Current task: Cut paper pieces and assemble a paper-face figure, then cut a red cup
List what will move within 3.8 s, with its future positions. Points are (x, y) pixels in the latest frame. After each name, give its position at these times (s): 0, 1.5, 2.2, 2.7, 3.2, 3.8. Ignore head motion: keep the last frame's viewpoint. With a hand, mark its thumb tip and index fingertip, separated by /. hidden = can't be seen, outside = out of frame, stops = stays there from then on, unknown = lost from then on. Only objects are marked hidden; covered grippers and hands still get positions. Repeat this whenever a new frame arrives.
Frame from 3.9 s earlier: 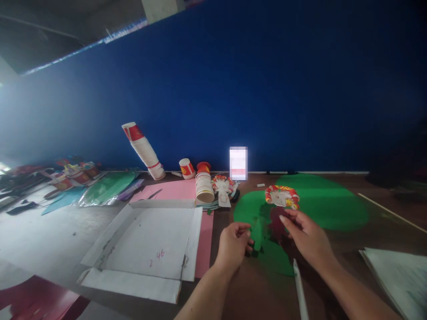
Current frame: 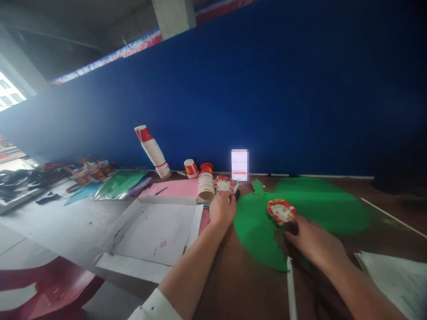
red paper cup: hidden hidden hidden (191, 196) (189, 199) (183, 218)
short stack of paper cups: (206, 182) (204, 176) (200, 183) (194, 177) (201, 179) (200, 181)
left hand: (233, 197)/(235, 194) (203, 175)/(203, 176) unknown
right hand: (289, 230)/(291, 226) (289, 226)/(293, 233) (199, 190)/(196, 195) (187, 191)/(186, 193) (186, 188)/(185, 191) (191, 191)/(182, 203)

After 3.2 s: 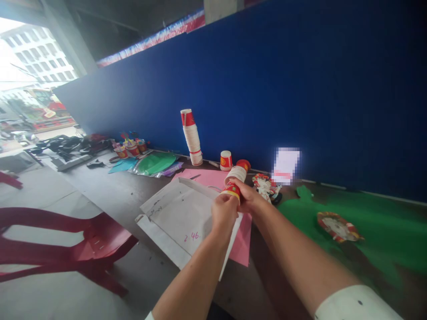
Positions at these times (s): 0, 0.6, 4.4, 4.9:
red paper cup: (232, 192) (232, 211) (347, 269) (313, 221)
left hand: (235, 203)/(237, 205) (233, 229)/(236, 238) (333, 270)/(337, 275) (301, 227)/(306, 230)
right hand: (226, 179)/(222, 182) (245, 185)/(230, 194) unknown

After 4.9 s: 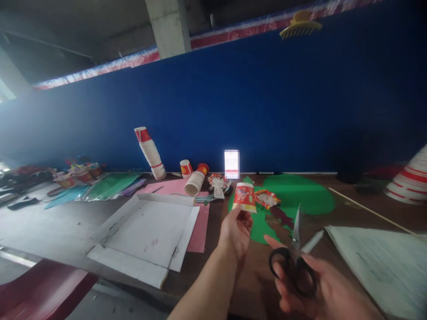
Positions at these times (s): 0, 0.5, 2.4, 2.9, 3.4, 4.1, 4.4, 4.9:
red paper cup: (245, 197) (233, 185) (250, 189) (245, 197) (245, 199) (237, 191) (238, 191) (236, 188)
black-handled scissors: (294, 253) (247, 216) (276, 214) (258, 211) (252, 226) (265, 214) (249, 216) (260, 215)
left hand: (239, 205)/(241, 206) (233, 194)/(235, 197) (250, 203)/(249, 201) (244, 203)/(241, 208) (244, 205)/(240, 211) (236, 202)/(234, 204) (238, 202)/(235, 204) (235, 199)/(234, 202)
right hand: (294, 253)/(271, 241) (254, 215)/(241, 219) (265, 210)/(276, 228) (258, 221)/(252, 219) (248, 229)/(244, 212) (261, 217)/(257, 206) (252, 219)/(247, 209) (255, 223)/(252, 213)

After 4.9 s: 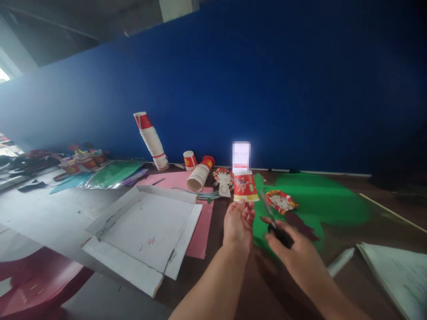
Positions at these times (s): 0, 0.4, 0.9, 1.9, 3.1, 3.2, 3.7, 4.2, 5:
red paper cup: (245, 187) (270, 196) (259, 214) (239, 203) (244, 205) (244, 205) (245, 205) (253, 207) (252, 205)
black-handled scissors: (273, 222) (302, 214) (293, 214) (263, 232) (266, 233) (267, 233) (269, 233) (276, 230) (275, 229)
left hand: (243, 200)/(242, 203) (276, 213)/(275, 214) (276, 211)/(271, 206) (240, 193)/(240, 194) (247, 197)/(251, 205) (248, 197)/(252, 204) (235, 191)/(236, 192) (247, 195)/(243, 193) (242, 192)/(243, 195)
right hand: (266, 231)/(263, 218) (284, 208)/(285, 204) (280, 219)/(279, 211) (257, 237)/(254, 229) (256, 240)/(251, 230) (256, 240)/(253, 232) (257, 236)/(257, 236) (264, 229)/(266, 231) (262, 232)/(266, 236)

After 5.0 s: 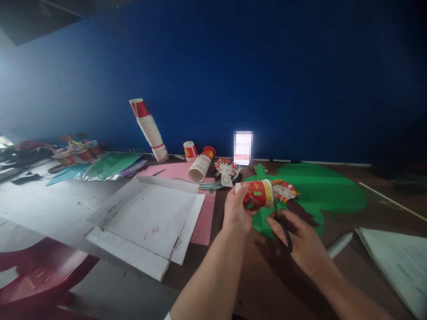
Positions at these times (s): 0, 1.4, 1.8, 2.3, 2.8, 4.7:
red paper cup: (255, 194) (256, 193) (258, 192) (256, 191) (260, 193) (256, 185)
black-handled scissors: (278, 216) (280, 215) (284, 215) (280, 216) (286, 215) (280, 204)
left hand: (245, 182)/(245, 184) (251, 184)/(248, 186) (254, 185)/(251, 185) (248, 180)/(246, 184) (255, 186)/(247, 181) (250, 180)/(242, 173)
right hand: (265, 219)/(269, 223) (270, 217)/(271, 221) (273, 216)/(274, 223) (271, 217)/(272, 222) (274, 218)/(277, 219) (270, 206)/(272, 212)

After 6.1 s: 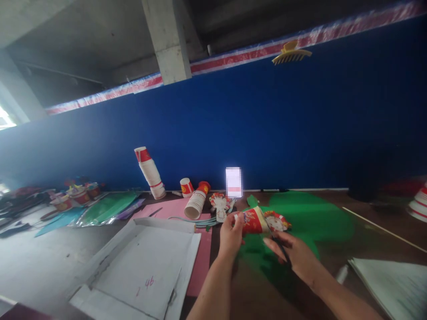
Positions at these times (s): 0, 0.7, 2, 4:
red paper cup: (252, 221) (246, 213) (256, 222) (253, 220)
left hand: (240, 212)/(242, 215) (236, 212)/(230, 204) (250, 220)/(244, 207) (246, 216)/(244, 215)

